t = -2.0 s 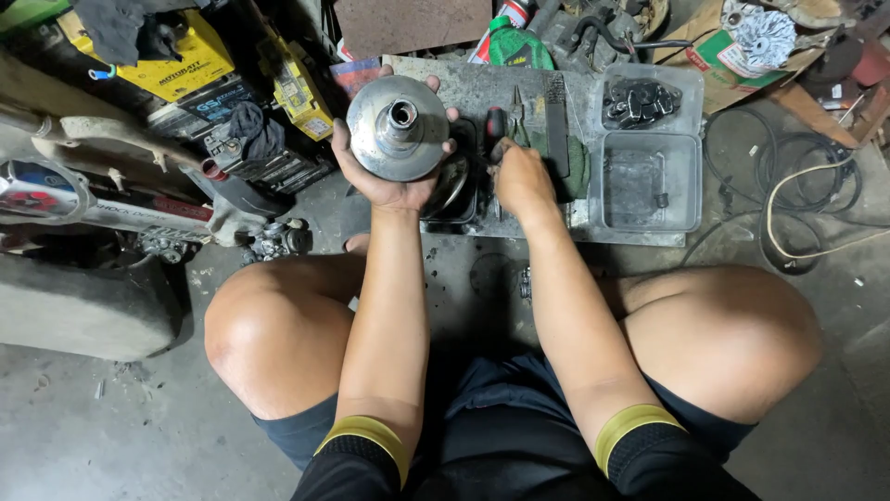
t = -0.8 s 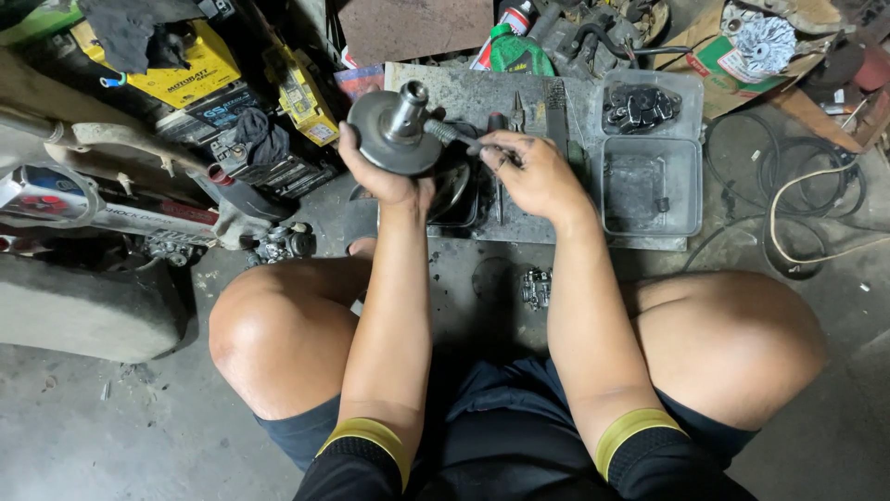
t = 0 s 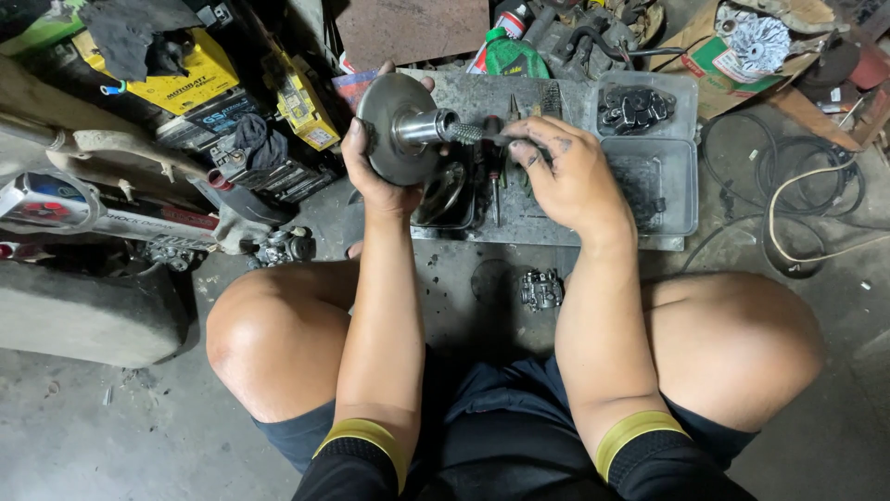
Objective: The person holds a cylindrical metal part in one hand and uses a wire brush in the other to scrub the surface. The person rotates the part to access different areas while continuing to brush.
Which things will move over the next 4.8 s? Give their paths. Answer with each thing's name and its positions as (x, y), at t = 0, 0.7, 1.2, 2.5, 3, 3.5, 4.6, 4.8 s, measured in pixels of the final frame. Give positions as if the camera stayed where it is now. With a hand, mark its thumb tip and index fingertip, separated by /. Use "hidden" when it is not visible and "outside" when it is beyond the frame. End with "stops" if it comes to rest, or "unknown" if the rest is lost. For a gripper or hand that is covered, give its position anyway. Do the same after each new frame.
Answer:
metal pulley disc with hollow shaft: (402, 129) (415, 134) (427, 145) (430, 138) (422, 134) (416, 131) (426, 139) (423, 138)
small wire brush: (487, 136) (505, 127) (494, 146) (497, 136) (485, 134) (488, 131) (485, 140) (497, 132)
left hand: (359, 121)/(392, 66) (396, 123)/(408, 73) (401, 127)/(435, 82) (398, 83)/(454, 101) (395, 96)/(441, 97) (378, 100)/(425, 92) (387, 101)/(441, 91) (381, 99)/(438, 88)
right hand: (517, 146)/(504, 135) (530, 136)/(520, 126) (517, 150)/(504, 138) (519, 134)/(510, 131) (507, 138)/(499, 134) (508, 136)/(500, 132) (505, 138)/(496, 132) (518, 132)/(511, 128)

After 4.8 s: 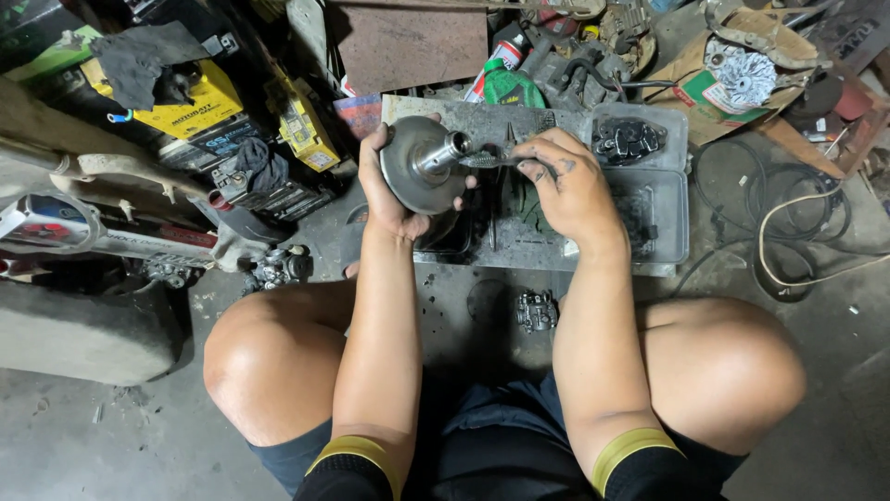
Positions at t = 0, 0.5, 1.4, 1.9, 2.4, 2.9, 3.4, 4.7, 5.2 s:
metal pulley disc with hollow shaft: (424, 164) (423, 161) (420, 164) (419, 167) (414, 166) stops
left hand: (385, 126)/(440, 116) (396, 130)/(411, 109) (392, 145)/(420, 104) (378, 153)/(422, 107) (370, 155)/(411, 105) (358, 156)/(395, 107) (372, 144)/(392, 104) (373, 146)/(393, 105) (390, 151)/(397, 106)
right hand: (518, 161)/(511, 156) (503, 158)/(499, 152) (509, 162)/(497, 160) (511, 161)/(501, 156) (505, 164)/(492, 163) (513, 167)/(500, 166) (514, 168)/(504, 162) (519, 165)/(506, 164) (511, 177)/(502, 172)

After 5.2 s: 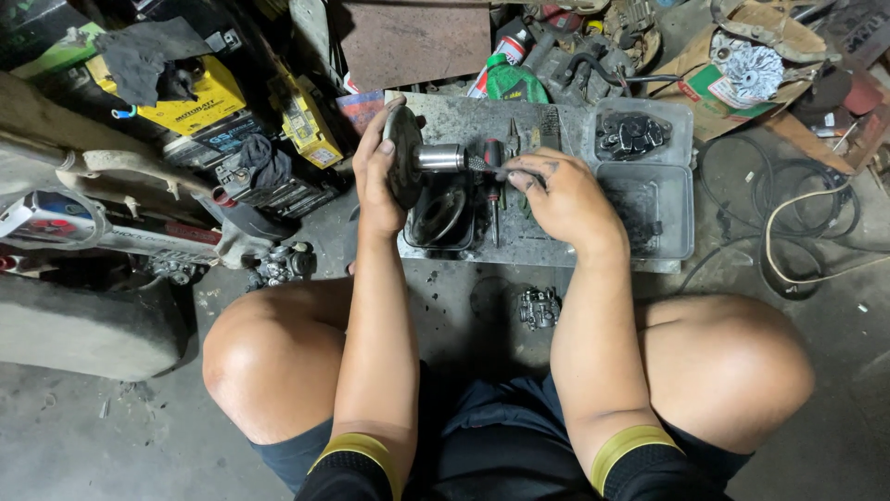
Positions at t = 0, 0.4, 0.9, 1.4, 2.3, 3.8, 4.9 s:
metal pulley disc with hollow shaft: (410, 157) (416, 157) (415, 159) (442, 172) (444, 180) (423, 169) (415, 157)
small wire brush: (498, 170) (501, 165) (498, 156) (487, 167) (483, 175) (491, 178) (452, 181)
left hand: (391, 146)/(397, 101) (401, 144)/(407, 106) (394, 146)/(400, 108) (440, 166)/(439, 114) (426, 164)/(446, 124) (373, 154)/(435, 105) (378, 160)/(400, 104)
right hand: (513, 172)/(503, 167) (518, 167)/(513, 160) (522, 160)/(512, 156) (513, 167)/(505, 163) (505, 175)/(498, 168) (501, 175)/(504, 175) (475, 188)/(477, 187)

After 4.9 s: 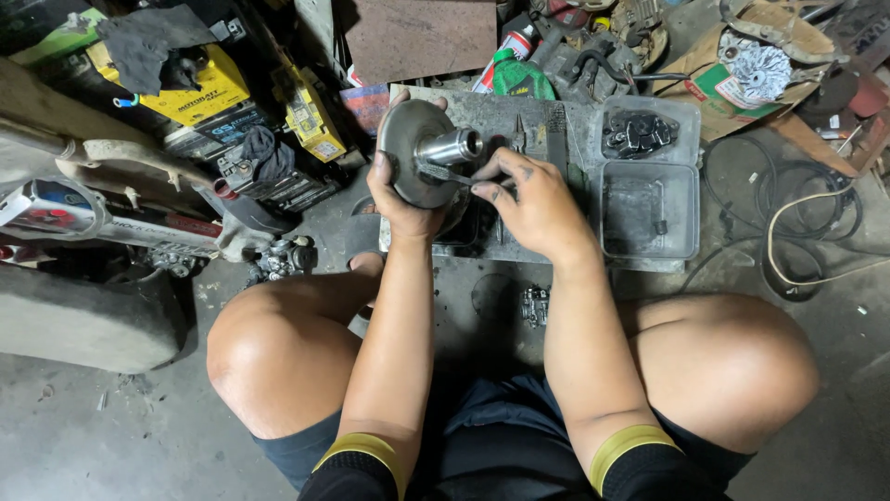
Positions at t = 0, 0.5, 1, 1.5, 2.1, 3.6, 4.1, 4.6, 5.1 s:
metal pulley disc with hollow shaft: (421, 153) (416, 154) (421, 154) (415, 151) (413, 155) (445, 175) (427, 166) (420, 159) (421, 155)
small wire brush: (458, 178) (452, 186) (462, 191) (479, 182) (482, 166) (482, 168) (488, 161) (477, 183) (469, 174)
left hand: (384, 155)/(407, 98) (374, 164)/(384, 100) (389, 165)/(391, 103) (358, 149)/(373, 97) (359, 148)/(398, 88) (398, 150)/(469, 109) (367, 145)/(442, 100) (362, 140)/(432, 94) (362, 132)/(432, 97)
right hand: (481, 186)/(482, 185) (473, 196)/(476, 188) (485, 204)/(483, 202) (500, 193)/(496, 190) (498, 172)/(495, 168) (507, 168)/(505, 166) (508, 167)/(511, 165) (493, 180)/(492, 183) (487, 175)/(488, 174)

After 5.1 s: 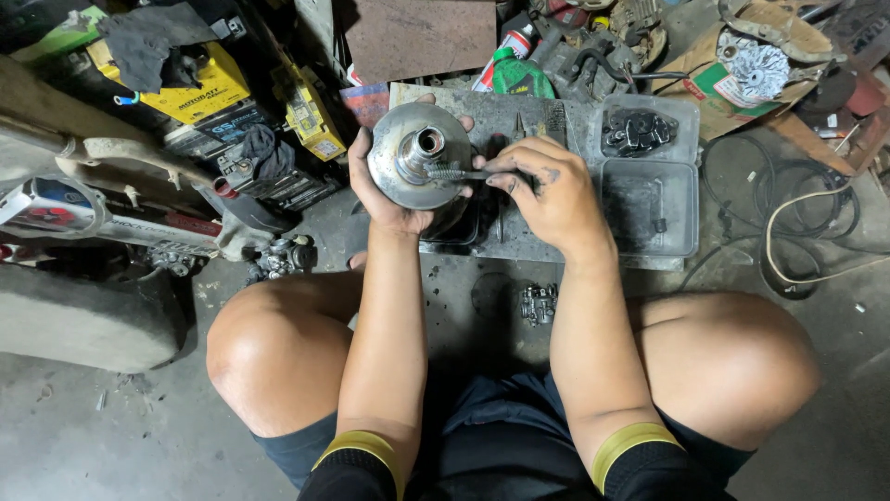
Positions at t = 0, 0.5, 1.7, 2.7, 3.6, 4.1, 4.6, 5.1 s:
metal pulley disc with hollow shaft: (420, 156) (428, 153) (421, 147) (439, 166) (456, 184) stops
small wire brush: (467, 174) (471, 169) (457, 176) (492, 156) (485, 170) (478, 159) (495, 144) (492, 146)
left hand: (361, 133)/(431, 98) (374, 130)/(441, 95) (369, 143)/(391, 96) (382, 142)/(456, 100) (423, 141)/(481, 127) (418, 143)/(490, 126) (415, 144)/(488, 124) (413, 146)/(484, 123)
right hand: (485, 175)/(487, 174) (489, 169)/(495, 168) (478, 186)/(470, 181) (515, 158)/(509, 153) (504, 169)/(507, 164) (498, 159)/(495, 155) (515, 152)/(514, 150) (516, 152)/(516, 148)

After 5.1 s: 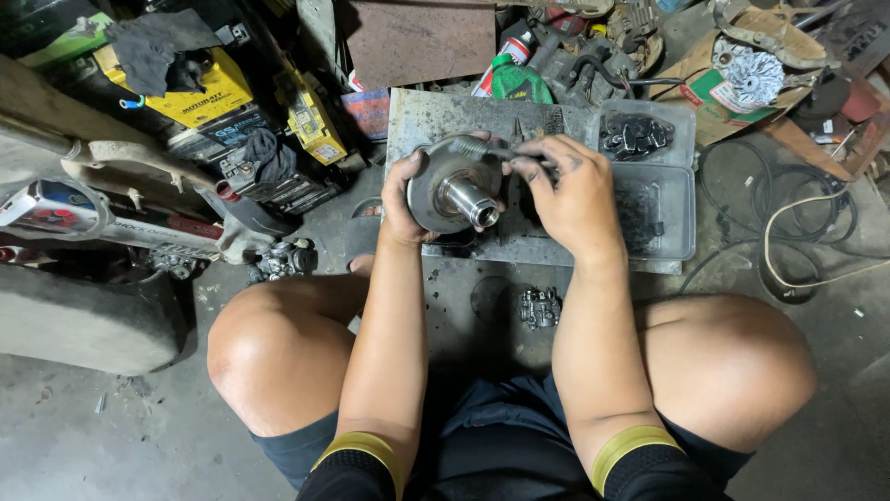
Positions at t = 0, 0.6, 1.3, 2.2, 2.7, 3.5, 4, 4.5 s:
metal pulley disc with hollow shaft: (456, 186) (461, 188) (468, 188) (476, 194) (471, 193) (475, 200) (474, 203) (468, 189)
small wire brush: (492, 152) (483, 165) (487, 161) (487, 177) (485, 185) (484, 195) (486, 194) (501, 160)
left hand: (414, 151)/(484, 128) (428, 145)/(484, 130) (420, 134)/(490, 138) (433, 135)/(499, 144) (418, 134)/(497, 145) (430, 142)/(496, 158) (428, 140)/(498, 163) (421, 135)/(499, 141)
right hand: (516, 157)/(516, 154) (505, 166)/(500, 167) (502, 163)/(501, 161) (502, 173)/(498, 172) (508, 182)/(503, 178) (505, 187)/(502, 186) (507, 185)/(501, 185) (521, 164)/(519, 159)

